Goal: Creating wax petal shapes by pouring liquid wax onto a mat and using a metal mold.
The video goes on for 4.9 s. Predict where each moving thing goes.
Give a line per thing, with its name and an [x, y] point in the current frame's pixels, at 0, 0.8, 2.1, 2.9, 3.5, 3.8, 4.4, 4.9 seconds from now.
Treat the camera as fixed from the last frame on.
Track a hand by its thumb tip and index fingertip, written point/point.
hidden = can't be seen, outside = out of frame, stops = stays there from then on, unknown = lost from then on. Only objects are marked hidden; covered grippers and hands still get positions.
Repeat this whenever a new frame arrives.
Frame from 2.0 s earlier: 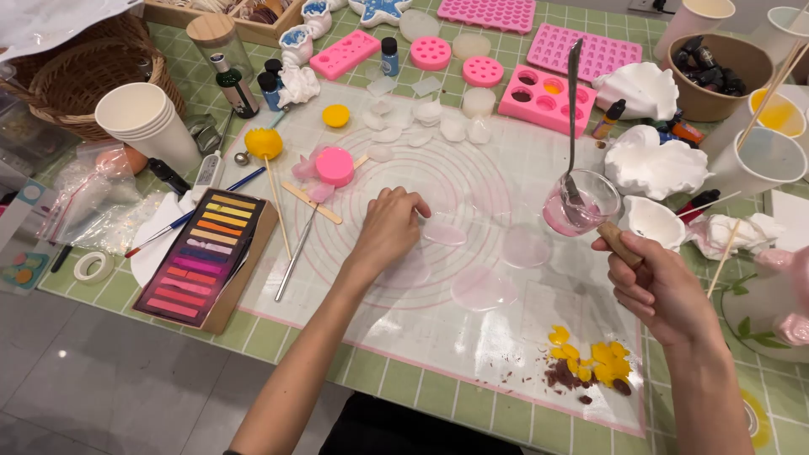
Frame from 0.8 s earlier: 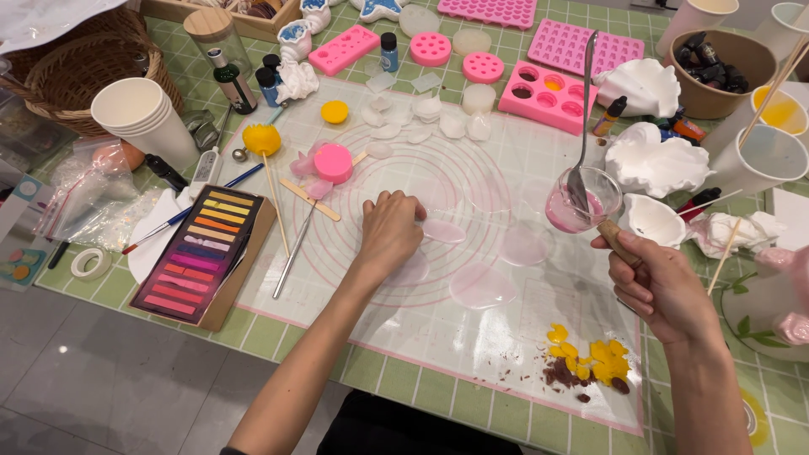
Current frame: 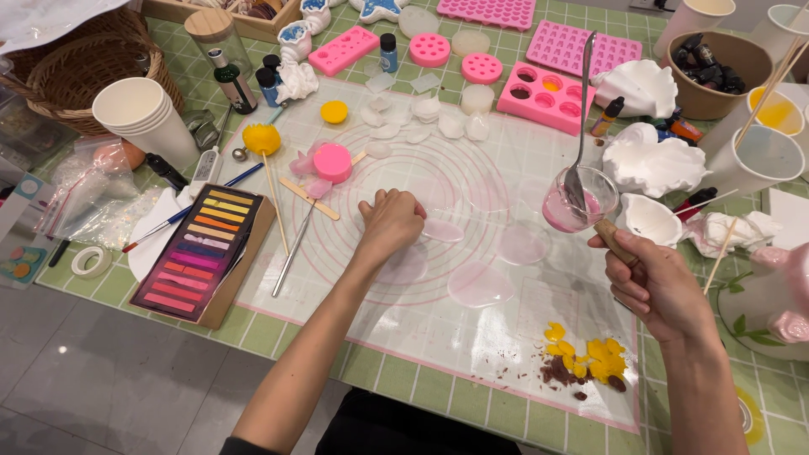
left hand: [411, 225]/[421, 223] [422, 221]/[429, 200] [440, 215]/[449, 188] [443, 238]/[461, 227] [446, 232]/[462, 223] [447, 233]/[461, 221] [446, 227]/[463, 218] [449, 222]/[462, 215]

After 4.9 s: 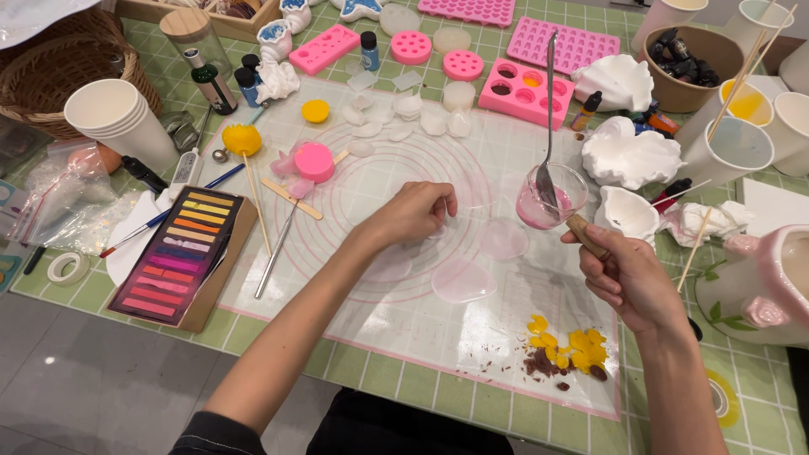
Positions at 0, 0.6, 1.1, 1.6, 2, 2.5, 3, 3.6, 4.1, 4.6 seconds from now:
left hand: [433, 220]/[446, 213] [429, 230]/[432, 226] [430, 224]/[433, 222] [434, 236]/[438, 215] [411, 230]/[442, 214] [402, 231]/[433, 210] [390, 241]/[405, 210] [399, 247]/[413, 218] [399, 245]/[412, 209] [388, 238]/[404, 206]

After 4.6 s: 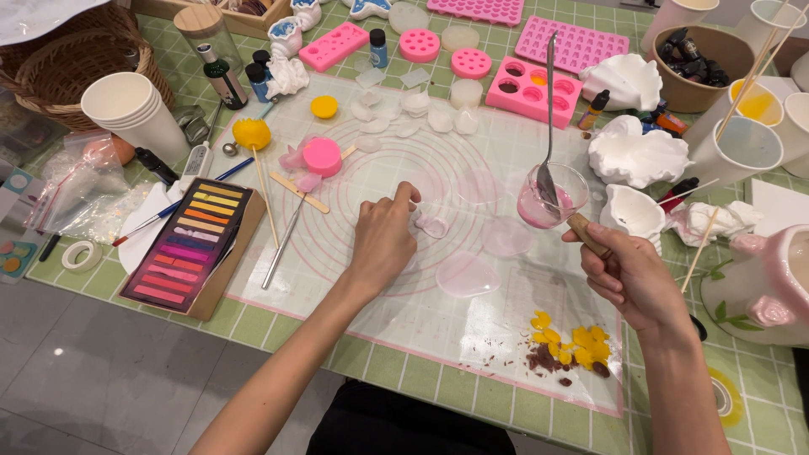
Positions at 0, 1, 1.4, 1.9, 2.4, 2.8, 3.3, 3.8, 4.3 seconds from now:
small glass pouring cup with wooden handle: [552, 196] [515, 213] [505, 217] [486, 216] [476, 215] [484, 215] [492, 213] stops
long metal spoon: [551, 124] [496, 147] [476, 165] [443, 170] [434, 162] [441, 160] [452, 160] stops
left hand: [395, 231]/[411, 200] [488, 130]/[483, 141] [483, 127]/[472, 151] [441, 126]/[439, 152] [395, 150]/[403, 142] [356, 199]/[360, 197] [355, 207]/[379, 189] [363, 198]/[384, 188] [362, 200]/[383, 187]
right hand: [598, 227]/[567, 239] [559, 243]/[534, 257] [551, 248]/[528, 262] [535, 241]/[515, 259] [525, 242]/[502, 259] [533, 242]/[511, 259] [541, 240]/[517, 258] stops

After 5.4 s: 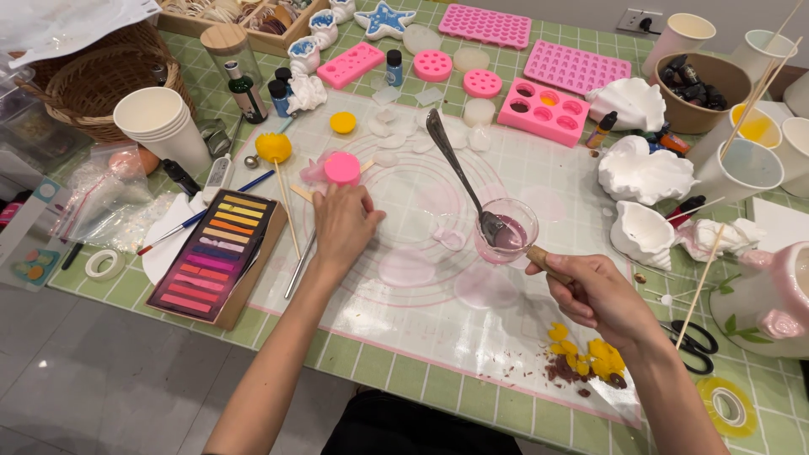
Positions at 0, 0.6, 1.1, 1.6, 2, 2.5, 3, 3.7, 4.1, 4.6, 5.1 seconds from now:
small glass pouring cup with wooden handle: [506, 231] [509, 235] [506, 235] [510, 235] [501, 239] [484, 238] [468, 243] [423, 224] [416, 222] [473, 210] [528, 200]
long metal spoon: [464, 179] [467, 183] [461, 183] [464, 183] [457, 191] [439, 208] [419, 208] [361, 191] [353, 187] [337, 192] [323, 210]
left hand: [374, 209]/[363, 205] [373, 204]/[376, 202] [369, 212]/[386, 191] [371, 225]/[383, 202] [376, 197]/[375, 180] [428, 182]/[434, 202] [405, 172]/[414, 199] [316, 156]/[336, 177] [308, 151]/[328, 172] [293, 162]/[314, 181] [286, 188]/[309, 204]
right hand: [553, 258]/[531, 275] [557, 261]/[533, 279] [552, 262]/[530, 279] [556, 262]/[532, 278] [548, 267]/[526, 283] [529, 263]/[511, 283] [512, 260]/[501, 283] [462, 232]/[454, 253] [452, 226]/[446, 248] [515, 227]/[498, 244] [580, 225]/[552, 241]

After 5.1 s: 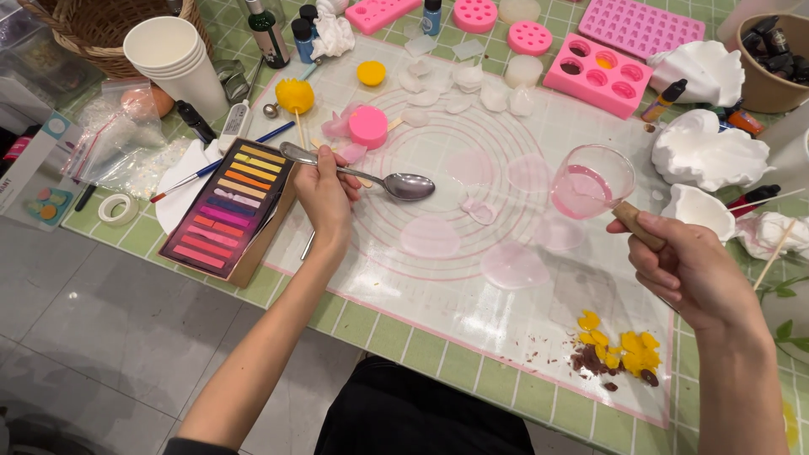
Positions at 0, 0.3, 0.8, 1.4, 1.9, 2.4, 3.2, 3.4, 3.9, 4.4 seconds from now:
small glass pouring cup with wooden handle: [592, 182] [596, 184] [591, 190] [589, 197] [590, 197] [595, 197] [596, 198] [618, 187] [640, 185] [567, 215]
long metal spoon: [359, 173] [358, 168] [375, 171] [368, 168] [367, 163] [369, 159] [369, 163] [366, 150] [386, 143] [531, 143]
left hand: [322, 146]/[344, 166] [325, 141]/[345, 164] [339, 141]/[358, 161] [333, 140]/[352, 160] [331, 134]/[351, 154] [350, 138]/[363, 154] [341, 129]/[360, 154] [330, 118]/[352, 141] [343, 112]/[365, 134] [523, 93]/[526, 128]
right hand: [651, 216]/[613, 231] [652, 221]/[618, 233] [647, 225]/[611, 237] [643, 231]/[609, 244] [645, 233]/[611, 246] [649, 235]/[613, 247] [649, 236]/[613, 247] [669, 229]/[631, 236] [686, 226]/[648, 233] [617, 245]/[585, 257]

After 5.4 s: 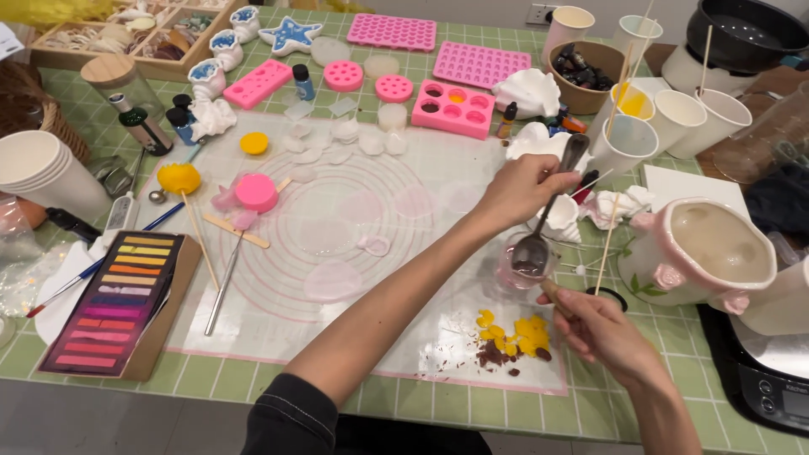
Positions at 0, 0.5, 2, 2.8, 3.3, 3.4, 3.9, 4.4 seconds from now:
small glass pouring cup with wooden handle: [527, 262] [546, 267] [561, 273] [558, 257] [552, 264] [555, 264] [547, 256] [538, 247]
long metal spoon: [549, 206] [568, 217] [592, 227] [505, 294] stops
left hand: [578, 179]/[550, 193] [597, 199]/[574, 207] [592, 247]/[592, 230] [486, 301]/[507, 291] [481, 304]/[507, 294] [481, 300]/[506, 291] [359, 233]/[376, 221] [360, 246]/[377, 231]
right hand: [563, 295]/[540, 304] [578, 300]/[555, 310] [596, 286]/[584, 277] [581, 286]/[578, 278] [583, 290]/[581, 281] [581, 289]/[587, 280] [493, 255]/[494, 237] [404, 234]/[398, 229]

